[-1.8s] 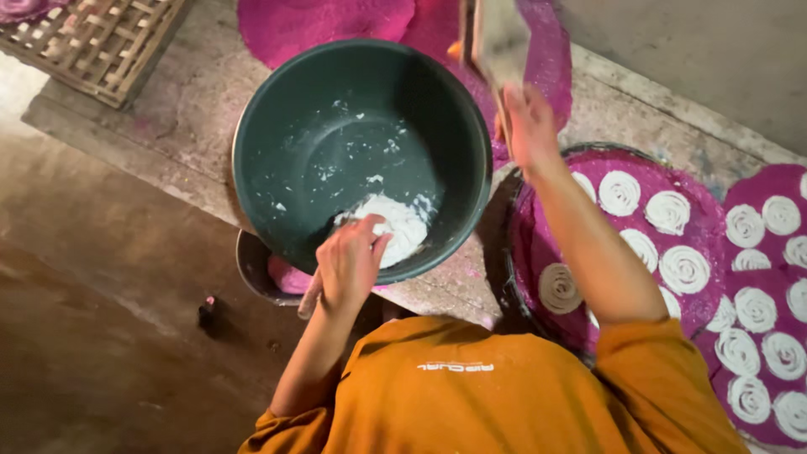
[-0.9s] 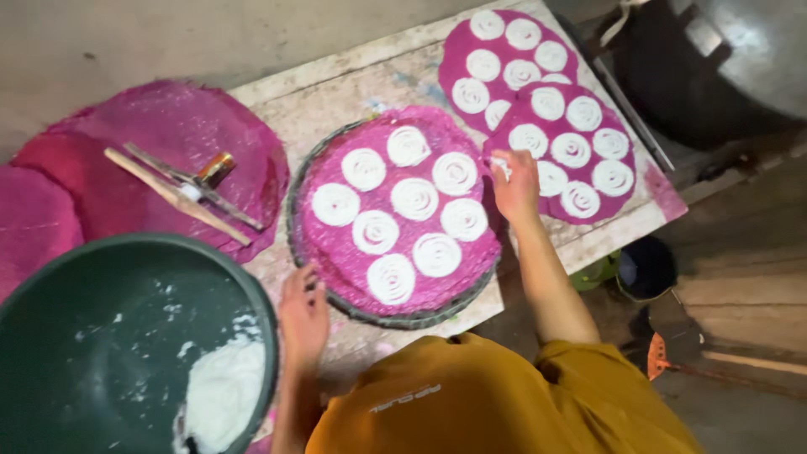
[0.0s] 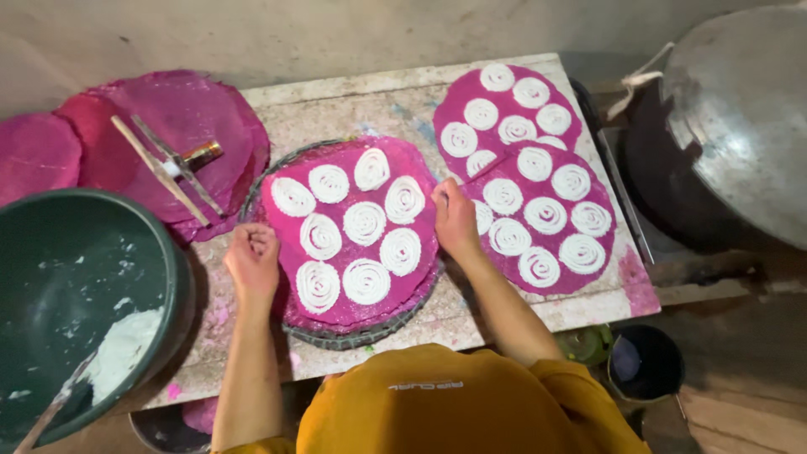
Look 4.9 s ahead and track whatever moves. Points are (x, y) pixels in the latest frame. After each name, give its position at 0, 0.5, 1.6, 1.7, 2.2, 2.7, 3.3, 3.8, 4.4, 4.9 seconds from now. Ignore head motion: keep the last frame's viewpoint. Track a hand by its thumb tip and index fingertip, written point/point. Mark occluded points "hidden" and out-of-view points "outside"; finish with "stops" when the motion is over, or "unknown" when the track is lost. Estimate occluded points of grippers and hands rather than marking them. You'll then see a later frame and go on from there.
wooden dough press with orange nozzle: (171, 166) (171, 166) (171, 166) (155, 168) (198, 168) (275, 241) (260, 249) (271, 245) (275, 237) (264, 250)
pink mesh mat with white dough spirals: (353, 233) (499, 218) (499, 249) stops
left hand: (271, 233)/(265, 232) (418, 178)/(415, 175) (234, 338)/(229, 327) (213, 347)/(207, 333) (132, 272)/(92, 241) (190, 211)/(210, 220) (180, 219)/(198, 231) (189, 212)/(206, 227) (202, 198)/(216, 213) (193, 208)/(205, 224)
right hand: (436, 193)/(438, 193) (596, 215)/(600, 216) (188, 199)/(197, 178) (172, 195)/(189, 176) (258, 171)/(265, 205) (330, 238)/(357, 254) (317, 243)/(337, 248) (329, 240)/(360, 257) (327, 231)/(355, 243) (315, 242)/(339, 253)

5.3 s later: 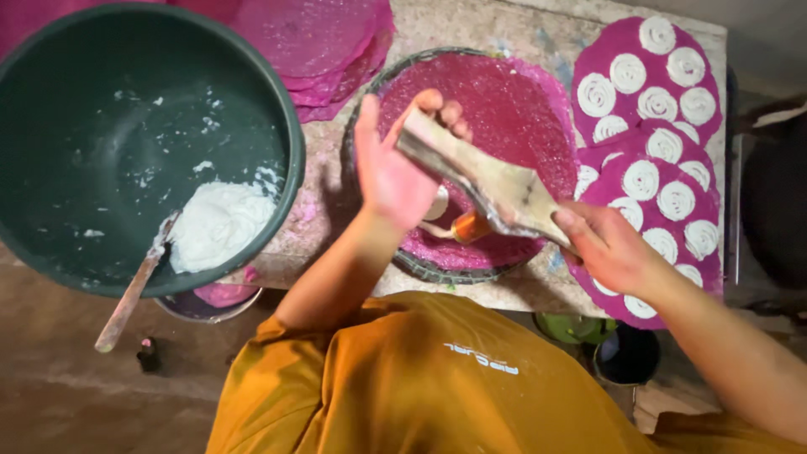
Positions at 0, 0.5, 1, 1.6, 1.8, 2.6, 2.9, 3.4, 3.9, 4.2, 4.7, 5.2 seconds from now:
wooden dough press with orange nozzle: (502, 195) (527, 177) (570, 187) (619, 212) (625, 214) (350, 438) outside outside outside outside outside outside
wooden spatula: (137, 281) (137, 281) (137, 281) (137, 281) (137, 281) (137, 281) (137, 281) hidden hidden hidden (138, 305) (15, 287)
left hand: (376, 102)/(423, 111) (460, 209)/(453, 174) (418, 185)/(429, 152) (421, 200)/(440, 186) (411, 198)/(431, 179) (364, 409)/(377, 376) outside/(182, 443) outside outside outside outside (9, 302)/outside
right hand: (557, 214)/(554, 242) (567, 201)/(561, 227) (597, 234)/(557, 238) (632, 265)/(582, 261) (633, 270)/(586, 264) (425, 392)/(390, 314) outside outside (149, 258)/(135, 239) (124, 265)/(133, 257) (97, 322)/(118, 315) outside

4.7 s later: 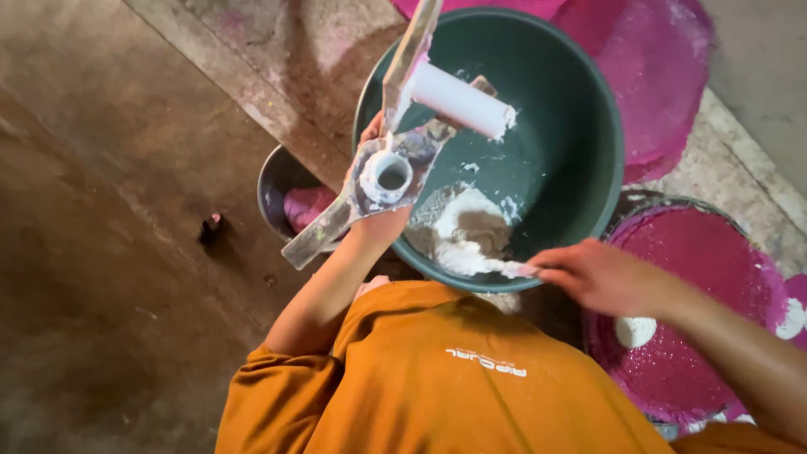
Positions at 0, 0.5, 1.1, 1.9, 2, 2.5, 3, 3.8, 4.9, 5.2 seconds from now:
wooden dough press with orange nozzle: (396, 154) (453, 193) (405, 110) (448, 177) (447, 188) (449, 174) (413, 113) (546, 176) (796, 395) outside
wooden spatula: (517, 269) (526, 218) (443, 216) (524, 197) (532, 211) (518, 205) (462, 182) hidden (482, 222) (482, 222)
round woven tray with pink lining: (687, 309) (687, 309) (687, 309) (687, 309) (687, 309) (687, 309) (687, 309) (687, 309) (687, 309) (665, 301)
left hand: (384, 142)/(391, 107) (476, 216)/(474, 158) (423, 134)/(376, 69) (463, 203)/(468, 163) (462, 218)/(470, 175) (436, 156)/(465, 148) (416, 140)/(410, 86) (523, 244)/(539, 212) (742, 351)/(756, 305) (643, 256)/(624, 212)
right hand: (538, 276)/(524, 273) (512, 237)/(507, 219) (491, 243)/(478, 207) (500, 220)/(500, 205) (504, 238)/(499, 223) (491, 224)/(495, 208) (481, 219)/(473, 174) (660, 200)/(655, 122) outside/(762, 433) outside

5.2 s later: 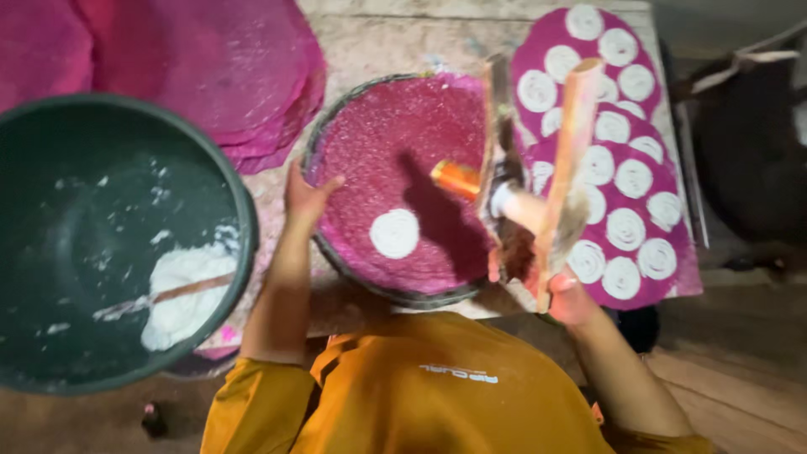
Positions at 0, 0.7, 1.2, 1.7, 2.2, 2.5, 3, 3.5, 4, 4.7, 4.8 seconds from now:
wooden dough press with orange nozzle: (530, 202) (445, 233) (521, 187) (455, 216) (453, 217) (474, 210) (505, 225) (528, 244) (530, 248) (543, 250) (542, 249)
left hand: (344, 181)/(308, 155) (293, 134)/(372, 114) (401, 202)/(401, 167) (355, 129)/(381, 131) (361, 116)/(396, 115) (404, 212)/(412, 199) (400, 271)/(415, 247) (416, 271)/(415, 266) (418, 268)/(420, 262) (393, 248)/(402, 226) (394, 249)/(404, 226)
right hand: (574, 281)/(503, 235) (504, 260)/(476, 268) (584, 233)/(509, 234) (522, 242)/(499, 264) (512, 251)/(488, 271) (531, 245)/(492, 256) (549, 277)/(499, 258) (560, 305)/(507, 269) stops

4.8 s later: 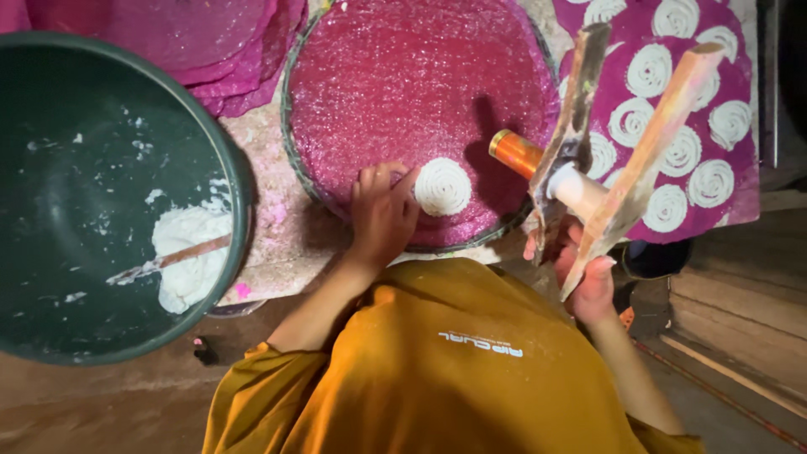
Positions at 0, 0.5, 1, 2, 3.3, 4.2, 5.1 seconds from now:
wooden dough press with orange nozzle: (586, 192) (527, 139) (404, 126) (358, 120) (392, 130) (498, 89) (560, 130)
left hand: (407, 196)/(417, 169) (359, 93)/(362, 36) (246, 87)/(265, 61) (170, 55)/(197, 50) (215, 47)/(249, 53) (402, 130)/(406, 121) (356, 139)/(373, 130)
right hand: (611, 266)/(544, 220) (577, 200)/(516, 191) (485, 133)/(489, 180) (443, 141)/(464, 176) (468, 144)/(485, 184) (544, 138)/(512, 156) (590, 201)/(527, 187)

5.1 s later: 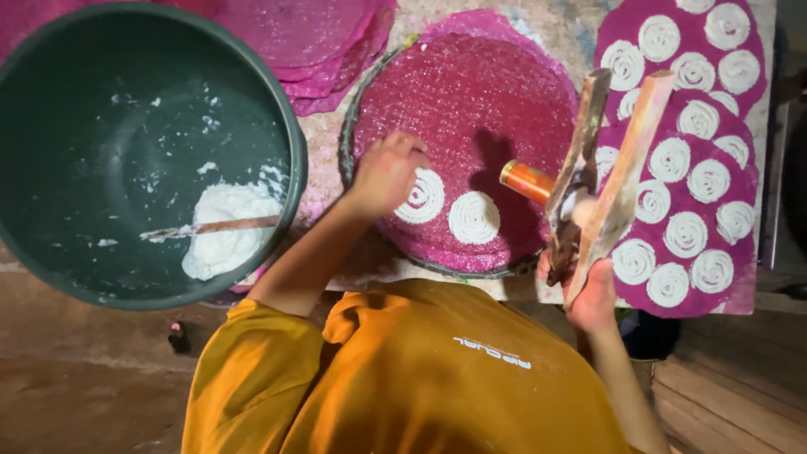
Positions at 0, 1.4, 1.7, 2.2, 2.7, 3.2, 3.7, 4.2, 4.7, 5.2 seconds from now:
wooden dough press with orange nozzle: (593, 199) (401, 139) (417, 149) (423, 143) (429, 150) (417, 158) (474, 139) (537, 105) (554, 127) (551, 151)
left hand: (408, 174)/(425, 169) (283, 86)/(311, 102) (289, 91)/(321, 107) (296, 75)/(330, 93) (311, 83)/(341, 99) (301, 87)/(330, 108) (373, 109)/(406, 89) (442, 155)/(447, 136) (402, 140)/(403, 122) (368, 177)/(371, 164)
right hand: (614, 264)/(555, 245) (449, 160)/(454, 158) (474, 163)/(478, 166) (481, 155)/(486, 161) (487, 158)/(490, 171) (476, 170)/(483, 192) (526, 165)/(509, 177) (582, 148)/(551, 168) (596, 181)/(548, 193) (585, 195)/(536, 205)

